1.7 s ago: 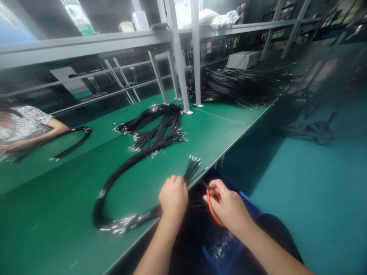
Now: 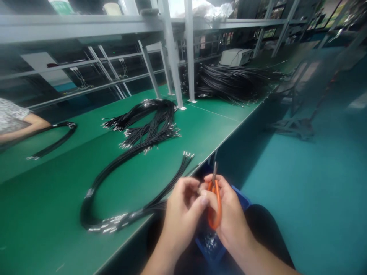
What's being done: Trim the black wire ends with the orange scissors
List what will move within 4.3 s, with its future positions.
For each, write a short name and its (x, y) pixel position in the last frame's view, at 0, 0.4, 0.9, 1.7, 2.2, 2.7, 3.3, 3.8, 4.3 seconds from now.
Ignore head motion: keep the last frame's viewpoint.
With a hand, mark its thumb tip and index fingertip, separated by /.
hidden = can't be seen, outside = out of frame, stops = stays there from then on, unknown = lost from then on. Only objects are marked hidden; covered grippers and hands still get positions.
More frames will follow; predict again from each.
orange scissors: (215, 197) (214, 198) (213, 195) (213, 194) (212, 192) (217, 192) (206, 195) (213, 225) (212, 223)
curved bundle of black wires: (96, 225) (91, 229) (89, 231) (87, 232) (89, 232) (90, 231) (92, 229) (97, 226) (101, 224)
left hand: (203, 194)/(200, 191) (195, 189)/(196, 196) (187, 189)/(190, 186) (193, 190)/(202, 192) (193, 194)/(194, 197) (192, 193)/(190, 197) (190, 192)/(193, 193) (189, 193)/(189, 193) (194, 194)/(193, 195)
right hand: (200, 188)/(207, 180) (201, 191)/(206, 182) (203, 188)/(207, 180) (201, 186)/(206, 178) (199, 184)/(205, 177) (201, 185)/(206, 173) (202, 191)/(201, 186) (192, 218)/(199, 214) (189, 208)/(199, 208)

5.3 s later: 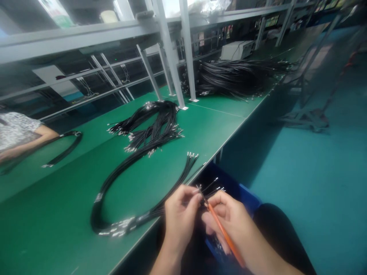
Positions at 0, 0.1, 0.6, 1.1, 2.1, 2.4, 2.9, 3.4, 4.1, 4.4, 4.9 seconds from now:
orange scissors: (221, 228) (221, 228) (233, 219) (212, 195) (229, 196) (226, 195) (216, 199) (217, 199) (217, 199) (216, 199) (219, 193)
curved bundle of black wires: (106, 230) (106, 230) (107, 226) (105, 232) (104, 229) (104, 229) (98, 234) (95, 237) stops
left hand: (199, 195)/(198, 196) (200, 195)/(199, 196) (200, 192)/(204, 194) (193, 184)/(195, 184) (208, 197)/(208, 203) (208, 200)/(206, 204) (202, 191)/(201, 197) (201, 192)/(199, 195) (195, 190)/(197, 197) (191, 193)/(197, 188) (196, 196)/(197, 201)
right hand: (200, 211)/(208, 215) (200, 211)/(208, 214) (212, 205)/(221, 200) (206, 189)/(208, 183) (212, 186)/(222, 177) (211, 188)/(219, 178) (200, 192)/(209, 180) (202, 191)/(210, 181) (204, 192)/(210, 182) (203, 189)/(208, 181) (201, 181)/(209, 172)

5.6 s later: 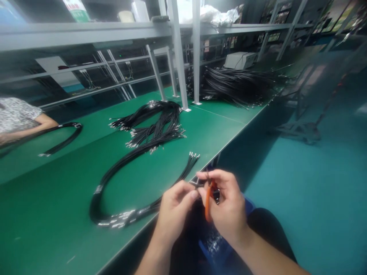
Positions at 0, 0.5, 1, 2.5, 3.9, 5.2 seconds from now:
orange scissors: (209, 195) (207, 195) (218, 221) (222, 220) (231, 200) (243, 219)
curved bundle of black wires: (106, 221) (105, 221) (112, 216) (114, 215) (110, 216) (105, 218)
left hand: (197, 191)/(196, 198) (194, 189)/(196, 193) (193, 187)/(195, 189) (199, 189)/(201, 191) (208, 191)/(209, 198) (203, 190)/(201, 195)
right hand: (203, 189)/(208, 177) (207, 188)/(206, 181) (197, 212)/(201, 208) (202, 206)/(208, 208) (213, 185)/(223, 177) (223, 225)/(221, 209)

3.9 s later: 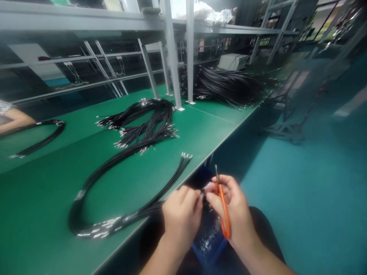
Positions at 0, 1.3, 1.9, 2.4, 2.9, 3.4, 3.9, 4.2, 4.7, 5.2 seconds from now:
orange scissors: (222, 205) (234, 226) (226, 215) (233, 224) (214, 205) (214, 198) (225, 200) (226, 196) (224, 196) (218, 197)
left hand: (199, 195)/(200, 202) (194, 194)/(192, 200) (194, 196)/(193, 202) (193, 194)/(191, 199) (175, 184)/(176, 186) (162, 177)/(163, 180) (191, 185)/(195, 182) (200, 201)/(203, 203) (199, 205)/(203, 207) (198, 199)/(199, 195)
right hand: (205, 190)/(215, 180) (214, 233)/(212, 215) (207, 219)/(204, 209) (209, 229)/(211, 218) (203, 197)/(204, 188) (206, 190)/(209, 183) (207, 191)/(214, 182) (210, 186)/(218, 176) (209, 184)/(218, 178) (204, 188)/(211, 181)

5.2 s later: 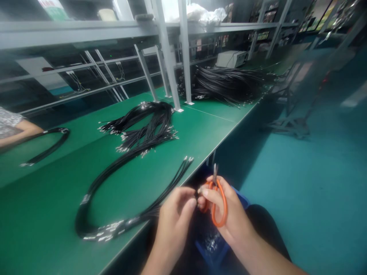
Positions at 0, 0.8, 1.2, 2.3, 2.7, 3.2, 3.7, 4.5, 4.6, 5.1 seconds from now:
orange scissors: (216, 197) (213, 200) (212, 200) (210, 198) (213, 195) (216, 197) (202, 199) (212, 225) (212, 225) (220, 226)
left hand: (197, 199)/(198, 196) (195, 193)/(194, 198) (190, 190)/(190, 193) (181, 194)/(187, 188) (193, 198)/(195, 202) (192, 198)/(192, 203) (191, 199)/(191, 202) (191, 196)/(192, 198) stops
right hand: (202, 189)/(209, 181) (201, 194)/(206, 185) (200, 193)/(205, 185) (198, 191)/(204, 183) (197, 183)/(206, 176) (200, 187)/(209, 179) (195, 194)/(197, 188) (193, 210)/(194, 211) (193, 210)/(195, 210) (202, 213)/(202, 215)

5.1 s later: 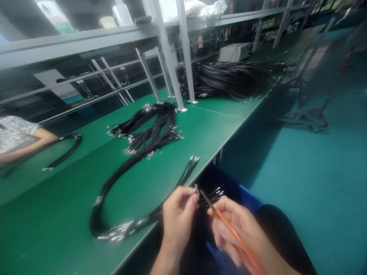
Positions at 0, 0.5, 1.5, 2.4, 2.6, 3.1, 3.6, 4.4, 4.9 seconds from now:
orange scissors: (229, 228) (226, 229) (232, 229) (235, 214) (213, 201) (227, 195) (229, 196) (221, 195) (218, 200)
curved bundle of black wires: (106, 233) (105, 233) (104, 233) (105, 235) (104, 236) (102, 236) (102, 236) (101, 235) (97, 239)
left hand: (197, 195)/(198, 196) (198, 196)/(200, 197) (198, 197)/(200, 195) (211, 202)/(212, 206) (186, 185)/(187, 186) (193, 178)/(195, 176) (209, 197)/(212, 201) (205, 199)/(205, 203) (199, 193)/(200, 201)
right hand: (209, 215)/(209, 217) (203, 212)/(207, 216) (208, 215)/(211, 217) (219, 202)/(223, 192) (208, 193)/(207, 185) (212, 190)/(219, 179) (212, 186)/(222, 176) (209, 190)/(214, 180) (205, 195)/(210, 184)

